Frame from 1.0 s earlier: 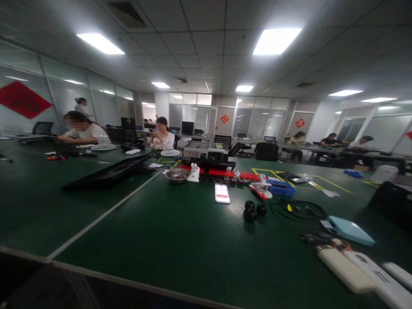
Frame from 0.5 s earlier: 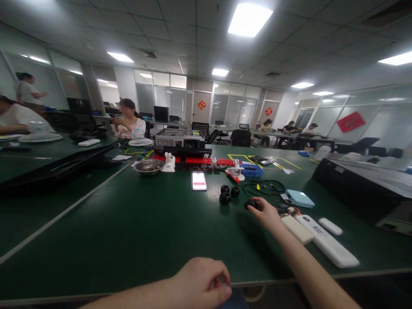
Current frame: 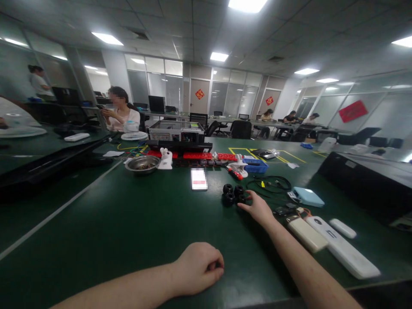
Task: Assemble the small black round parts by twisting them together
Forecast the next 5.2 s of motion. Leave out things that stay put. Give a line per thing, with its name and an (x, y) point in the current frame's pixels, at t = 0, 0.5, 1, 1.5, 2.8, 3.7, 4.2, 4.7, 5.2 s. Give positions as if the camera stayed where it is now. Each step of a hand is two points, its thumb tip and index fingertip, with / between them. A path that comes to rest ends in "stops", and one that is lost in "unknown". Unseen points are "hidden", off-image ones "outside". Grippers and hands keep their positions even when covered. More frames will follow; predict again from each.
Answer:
small black round threaded part: (228, 190) (227, 188) (199, 212) (194, 205) (186, 211) (189, 212) (192, 208) stops
left hand: (222, 272)/(223, 272) (217, 269)/(221, 272) (188, 216)/(186, 203) (197, 212)/(191, 203) (181, 197)/(184, 212) (182, 197)/(187, 214) (196, 211)/(193, 200) (189, 201)/(191, 204) (191, 202)/(194, 206)
right hand: (241, 201)/(247, 191) (224, 186)/(229, 185) (198, 217)/(195, 210) (199, 192)/(195, 205) (187, 218)/(187, 204) (194, 221)/(192, 206) (201, 200)/(202, 215) (196, 210)/(196, 199) (197, 210)/(196, 202)

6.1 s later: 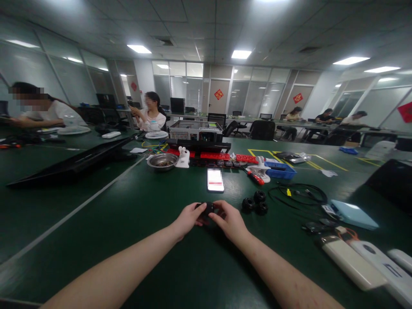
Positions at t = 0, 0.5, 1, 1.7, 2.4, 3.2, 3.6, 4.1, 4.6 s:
left hand: (206, 204)/(208, 208) (208, 209)/(207, 203) (205, 204)/(206, 204) (206, 201)/(208, 207) (212, 215)/(211, 202) (213, 216)/(211, 205) (207, 205)/(209, 210) (211, 210)/(210, 205) (209, 209)/(207, 201)
right hand: (211, 214)/(212, 207) (213, 209)/(214, 213) (210, 218)/(213, 196) (211, 213)/(211, 207) (217, 205)/(215, 218) (216, 206)/(215, 217) (211, 220)/(212, 203) (214, 208)/(214, 205) (217, 207)/(216, 200)

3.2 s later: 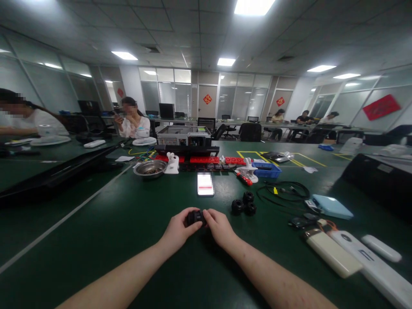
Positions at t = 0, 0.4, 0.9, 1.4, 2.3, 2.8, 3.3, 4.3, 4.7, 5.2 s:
left hand: (201, 221)/(200, 210) (196, 211)/(198, 215) (199, 216)/(199, 211) (197, 215)/(196, 207) (198, 216)/(199, 212) (199, 218)/(200, 211) (197, 213)/(197, 214) (196, 211)/(196, 210) (199, 219)/(198, 208) (197, 211)/(196, 212)
right hand: (204, 210)/(204, 222) (199, 225)/(200, 208) (203, 213)/(203, 210) (205, 212)/(204, 204) (199, 223)/(201, 203) (201, 216)/(202, 216) (199, 227)/(200, 202) (201, 222)/(201, 205) (204, 211)/(204, 218) (200, 228)/(199, 208)

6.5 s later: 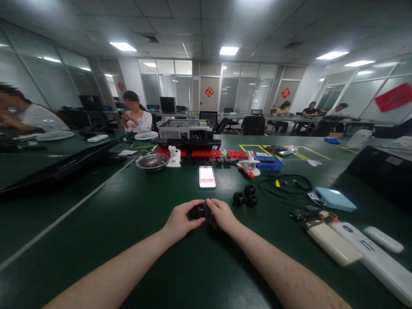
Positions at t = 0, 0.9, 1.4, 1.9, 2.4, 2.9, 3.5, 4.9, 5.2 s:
left hand: (203, 219)/(205, 202) (204, 222)/(207, 204) (197, 200)/(202, 207) (202, 215)/(202, 199) (194, 198)/(197, 203) (201, 210)/(199, 196) (198, 204)/(197, 200) (193, 197)/(198, 205) (197, 201)/(197, 201)
right hand: (207, 199)/(206, 210) (208, 197)/(207, 213) (205, 212)/(201, 197) (208, 199)/(206, 211) (201, 215)/(199, 198) (204, 202)/(203, 214) (203, 204)/(204, 206) (200, 215)/(197, 201) (199, 213)/(201, 200)

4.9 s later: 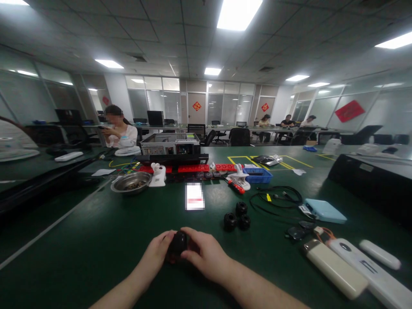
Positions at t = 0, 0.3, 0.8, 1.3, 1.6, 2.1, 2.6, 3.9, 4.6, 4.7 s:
left hand: (175, 230)/(182, 238) (179, 235)/(181, 233) (180, 241)/(181, 225) (180, 239)/(183, 236) (182, 249)/(183, 228) (177, 230)/(180, 242) (179, 238)/(180, 231) (181, 234)/(182, 237) (183, 248)/(182, 230) (181, 241)/(182, 232)
right hand: (183, 255)/(180, 234) (182, 252)/(185, 231) (186, 242)/(186, 241) (183, 256)/(186, 234) (190, 234)/(192, 252) (183, 259)/(183, 237) (186, 243)/(186, 246) (185, 259)/(181, 238) (183, 247)/(186, 249) (182, 253)/(184, 244)

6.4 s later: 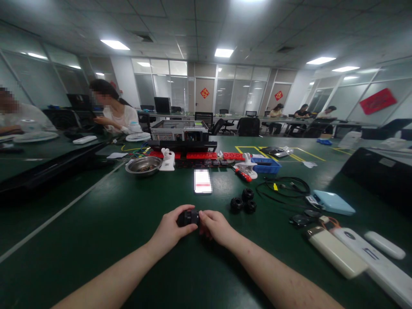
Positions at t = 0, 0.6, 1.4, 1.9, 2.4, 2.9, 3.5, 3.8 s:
left hand: (195, 224)/(194, 208) (194, 218)/(192, 210) (193, 213)/(193, 215) (194, 221)/(195, 210) (194, 217)/(194, 214) (191, 211)/(194, 214) (196, 229)/(193, 211) (189, 211)/(194, 212)
right hand: (199, 212)/(198, 224) (198, 218)/(196, 212) (195, 233)/(194, 208) (196, 219)/(198, 223) (196, 220)/(198, 216) (196, 230)/(195, 219) (199, 214)/(200, 229) (194, 230)/(194, 217)

